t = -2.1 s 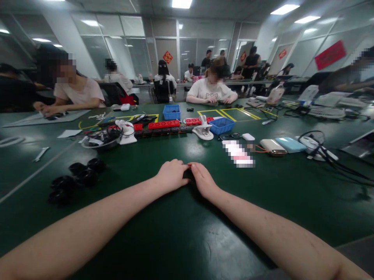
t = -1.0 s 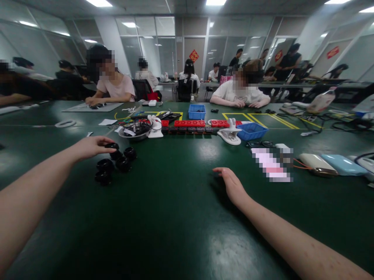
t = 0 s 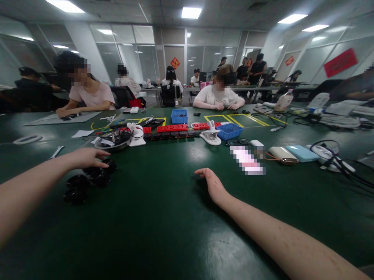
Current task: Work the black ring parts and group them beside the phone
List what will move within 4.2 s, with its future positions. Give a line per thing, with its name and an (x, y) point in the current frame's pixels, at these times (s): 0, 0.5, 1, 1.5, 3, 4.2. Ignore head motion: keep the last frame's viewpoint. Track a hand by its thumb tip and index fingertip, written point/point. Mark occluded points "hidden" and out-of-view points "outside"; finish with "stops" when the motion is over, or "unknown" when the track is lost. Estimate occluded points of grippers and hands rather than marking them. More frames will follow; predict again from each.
black ring part: (109, 164) (125, 162) (188, 179) (192, 190) (190, 206) (186, 220)
left hand: (106, 167)/(109, 157) (127, 158)/(125, 156) (194, 183)/(192, 174) (193, 202)/(191, 189) (189, 217)/(188, 198) (187, 243)/(190, 213)
right hand: (206, 168)/(195, 173) (205, 169)/(194, 174) (206, 166)/(199, 168) (186, 195)/(189, 183) (180, 218)/(182, 197) (175, 243)/(181, 211)

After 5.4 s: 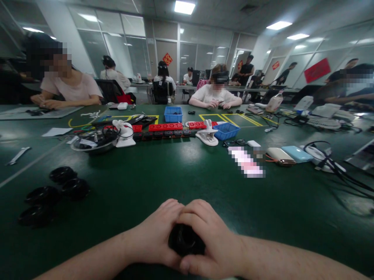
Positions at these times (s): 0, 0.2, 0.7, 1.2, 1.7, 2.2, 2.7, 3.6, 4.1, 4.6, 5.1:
black ring part: (186, 239) (185, 238) (177, 236) (186, 238) (184, 237) (178, 238) (186, 238) (182, 243) (185, 238) (176, 238) (187, 241)
left hand: (183, 268)/(192, 227) (190, 257)/(187, 230) (180, 260)/(188, 233) (190, 258)/(187, 225) (188, 256)/(188, 230) (179, 264)/(194, 225) (191, 254)/(186, 230) (179, 262)/(195, 224) (186, 251)/(182, 231) (182, 257)/(181, 240) (193, 261)/(188, 231)
right hand: (183, 276)/(174, 224) (173, 263)/(178, 232) (187, 254)/(179, 260) (176, 276)/(173, 226) (178, 250)/(176, 234) (199, 273)/(179, 277) (171, 265)/(182, 229) (182, 266)/(169, 244) (177, 254)/(177, 231) (195, 260)/(182, 269) (174, 268)/(177, 234)

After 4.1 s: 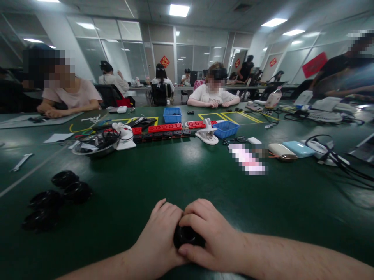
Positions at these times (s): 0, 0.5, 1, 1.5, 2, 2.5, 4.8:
black ring part: (188, 236) (179, 236) (190, 239) (188, 238) (191, 240) (187, 234) (188, 242)
left hand: (189, 250)/(185, 230) (186, 256)/(184, 239) (197, 260)/(191, 229) (187, 256)/(188, 235) (194, 272)/(198, 217) (189, 252)/(191, 223) (195, 261)/(198, 226)
right hand: (180, 252)/(179, 230) (199, 257)/(186, 267) (178, 266)/(180, 232) (196, 253)/(182, 255) (186, 270)/(176, 227) (185, 247)/(177, 236) (178, 266)/(170, 237)

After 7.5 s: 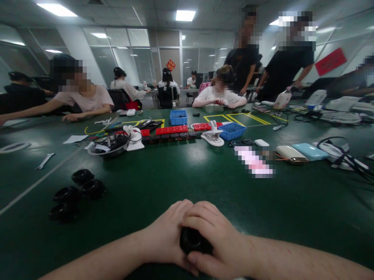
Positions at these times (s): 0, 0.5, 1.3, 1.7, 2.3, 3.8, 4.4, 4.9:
black ring part: (195, 240) (194, 231) (188, 243) (195, 241) (184, 231) (186, 234) (195, 236) (188, 238)
left hand: (199, 266)/(205, 224) (199, 248)/(194, 224) (187, 273)/(200, 236) unknown
right hand: (192, 260)/(179, 228) (191, 244)/(184, 230) (199, 271)/(179, 259) (186, 266)/(183, 231) (198, 246)/(176, 244) (202, 256)/(185, 255) (188, 258)/(181, 223) (199, 250)/(182, 248)

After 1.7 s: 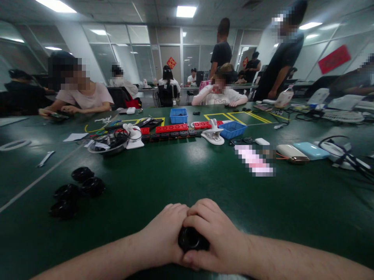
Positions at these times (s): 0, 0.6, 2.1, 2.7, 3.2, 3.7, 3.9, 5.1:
black ring part: (193, 239) (183, 229) (184, 232) (194, 234) (187, 236) (187, 237) (194, 239) (186, 237)
right hand: (184, 263)/(182, 229) (197, 244)/(175, 242) (201, 254)/(184, 253) (186, 255)/(180, 221) (197, 248)/(180, 246) (193, 257)/(178, 246) (187, 261)/(178, 231) (203, 257)/(187, 264)

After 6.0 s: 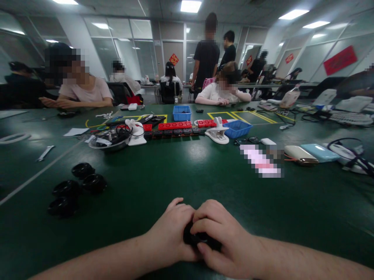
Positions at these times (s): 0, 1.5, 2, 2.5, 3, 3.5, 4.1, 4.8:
black ring part: (200, 237) (200, 241) (193, 243) (201, 243) (192, 237) (190, 238) (199, 236) (191, 239)
left hand: (201, 256)/(198, 233) (199, 262)/(198, 232) (200, 274)/(205, 236) (205, 266)/(202, 227) (196, 254)/(194, 234) (196, 270)/(202, 231) (202, 263)/(201, 225) (196, 261)/(197, 245)
right hand: (203, 245)/(192, 239) (203, 254)/(195, 247) (214, 266)/(195, 271) (193, 275)/(189, 235) (202, 256)/(185, 258) (201, 262)/(187, 267) (194, 251)/(191, 234) (212, 268)/(193, 266)

